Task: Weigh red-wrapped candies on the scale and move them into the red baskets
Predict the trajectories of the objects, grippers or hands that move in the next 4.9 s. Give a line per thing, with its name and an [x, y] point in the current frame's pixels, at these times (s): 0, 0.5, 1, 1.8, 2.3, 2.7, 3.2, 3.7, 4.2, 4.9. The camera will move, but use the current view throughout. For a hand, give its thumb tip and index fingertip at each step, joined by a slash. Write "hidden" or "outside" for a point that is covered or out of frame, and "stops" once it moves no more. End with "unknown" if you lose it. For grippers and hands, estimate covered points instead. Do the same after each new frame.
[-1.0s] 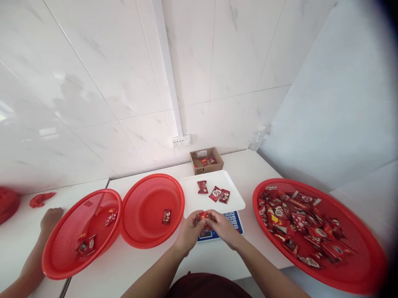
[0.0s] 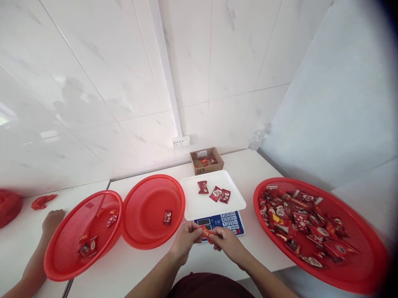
small orange-red candy: [205, 233] [186, 213] [173, 199] stops
dark red candy with gold print: [203, 187] [203, 187] [202, 183] [204, 225] [167, 205] [158, 201] stops
red candy with white logo: [216, 194] [216, 194] [216, 194] [216, 194] [216, 194] [216, 194] [214, 194] [186, 204] [167, 202] [167, 202]
dark red square candy: [225, 196] [225, 196] [225, 196] [225, 196] [225, 196] [221, 196] [218, 202] [221, 229] [210, 225] [187, 205]
left hand: [205, 227]/[201, 231] [171, 203]/[172, 204] [205, 194]/[211, 192] [208, 224]/[205, 226] [172, 209]/[171, 207] [185, 216]/[186, 215] [192, 214]/[192, 214] [185, 208]/[184, 209] [211, 226]/[209, 226] [183, 210]/[183, 209]
right hand: [208, 233]/[210, 240] [222, 232]/[223, 238] [221, 230]/[222, 236] [211, 221]/[216, 229] [218, 220]/[216, 223] [219, 198]/[219, 188] [212, 194]/[212, 194] [213, 217]/[213, 217] [209, 216]/[211, 217] [228, 212]/[225, 213]

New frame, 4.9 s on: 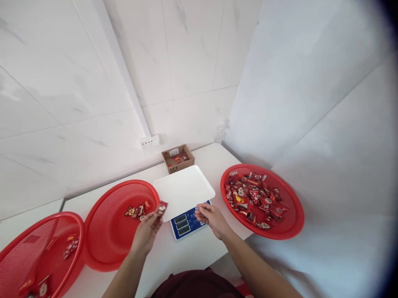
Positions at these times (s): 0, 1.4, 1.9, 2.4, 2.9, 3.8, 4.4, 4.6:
dark red square candy: [162, 208] [149, 208] stops
red and yellow snack packet: hidden [254, 190] [212, 212] [180, 200] stops
left hand: [157, 214]/[156, 213] [185, 219]/[183, 218] [209, 215]/[209, 212] [179, 200]/[176, 196] [190, 206]/[182, 201] [213, 204]/[208, 205] [215, 207]/[213, 207] [224, 203]/[221, 201]
right hand: [199, 205]/[197, 206] [255, 191]/[259, 190] [220, 217]/[224, 215] [204, 231]/[208, 230] unknown

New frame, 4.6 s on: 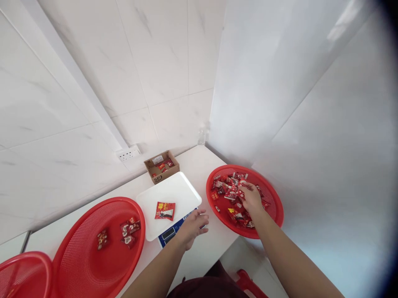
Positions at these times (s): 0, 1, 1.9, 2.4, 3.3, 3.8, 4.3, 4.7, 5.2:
red candy with white dots: [243, 185] [181, 207] [180, 200] stops
red packet with round white emblem: hidden hidden [184, 214] [165, 194] stops
red candy with white lettering: hidden hidden hidden [173, 256] [175, 215] stops
small red and white candy: hidden hidden hidden hidden [176, 243] [180, 242] [171, 198] stops
red and white KitKat packet: hidden hidden hidden hidden hidden hidden [168, 251] [178, 247] [185, 252]
left hand: [207, 215]/[206, 211] [158, 225]/[162, 227] [167, 240]/[170, 244] [187, 259]/[187, 254] [175, 244]/[177, 245] [176, 244]/[177, 245] [171, 246]/[171, 242] [180, 245]/[183, 240] [178, 247]/[182, 246]
right hand: [237, 184]/[243, 184] [179, 200]/[181, 192] [183, 214]/[186, 213] [171, 251]/[172, 251] [174, 248]/[172, 243] [178, 241]/[182, 246] [172, 229]/[170, 224] [175, 258]/[171, 244] [181, 261]/[182, 254]

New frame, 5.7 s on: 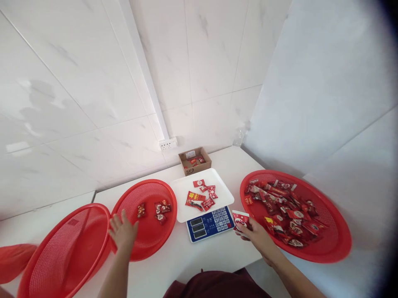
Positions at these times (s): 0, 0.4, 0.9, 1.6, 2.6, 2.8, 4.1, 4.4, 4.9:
red plastic basket: [144, 219] [143, 226] [128, 260] [68, 271] stops
red plastic basket: [67, 252] [67, 252] [95, 212] [136, 199] [139, 205] stops
red and yellow snack packet: [195, 200] [195, 200] [195, 200] [195, 200] [193, 198] [161, 196] [136, 217] stops
small red and white candy: [204, 189] [204, 189] [204, 189] [204, 189] [204, 189] [204, 189] [204, 189] [205, 185] [152, 202]
red and white KitKat packet: [241, 219] [235, 223] [233, 224] [231, 222] [235, 216] [251, 204] [255, 205] stops
left hand: [136, 220]/[122, 211] [117, 233]/[110, 232] [105, 236]/[107, 224] [136, 216]/[139, 208] [189, 201]/[191, 195] [161, 198]/[159, 192] [182, 197]/[184, 194] [205, 192]/[210, 190] [170, 195]/[172, 192]
right hand: [236, 223]/[235, 220] [231, 227]/[229, 223] [230, 228]/[229, 224] [227, 225]/[227, 223] [230, 219]/[231, 217] [244, 206]/[246, 205] [251, 206]/[253, 207] stops

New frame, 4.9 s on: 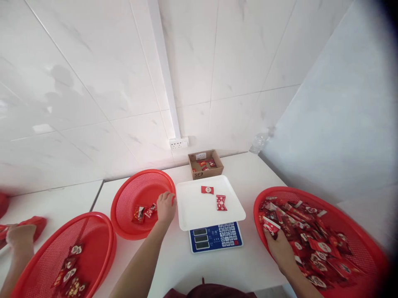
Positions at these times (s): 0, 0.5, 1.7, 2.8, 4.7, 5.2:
red candy with white dots: [221, 203] [221, 203] [180, 193] [149, 205] stops
red packet with round white emblem: [207, 190] [209, 192] [148, 194] stops
red and white KitKat packet: [271, 226] [272, 227] [272, 227] [216, 222] [199, 201] [199, 201]
left hand: [175, 199]/[177, 195] [206, 196]/[211, 192] [181, 200]/[185, 196] [212, 218]/[209, 221] [213, 230]/[211, 229] [215, 234]/[213, 232]
right hand: [265, 227]/[268, 228] [265, 228]/[268, 230] [266, 227]/[270, 228] [218, 223]/[216, 227] [293, 238]/[291, 226] [291, 244]/[290, 231]

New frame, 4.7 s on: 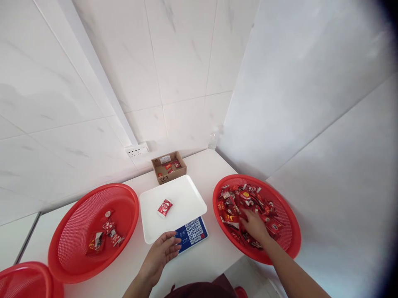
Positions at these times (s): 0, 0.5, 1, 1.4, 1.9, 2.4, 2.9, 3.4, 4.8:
maroon wrapped candy: hidden hidden hidden hidden [187, 229] [176, 208] stops
flat red packet with round emblem: hidden hidden hidden [245, 225] [173, 236] [160, 254] [153, 261] [161, 229] [173, 218]
flat red packet with round emblem: hidden hidden hidden [245, 208] [195, 225] [198, 210] [202, 224] [202, 236] [157, 230]
left hand: [175, 235]/[175, 234] [177, 239]/[177, 237] [177, 242]/[176, 240] [179, 242]/[180, 239] [176, 234]/[179, 230] [161, 247]/[163, 246] [156, 251]/[155, 254] [162, 233]/[156, 224] [154, 232]/[153, 234]

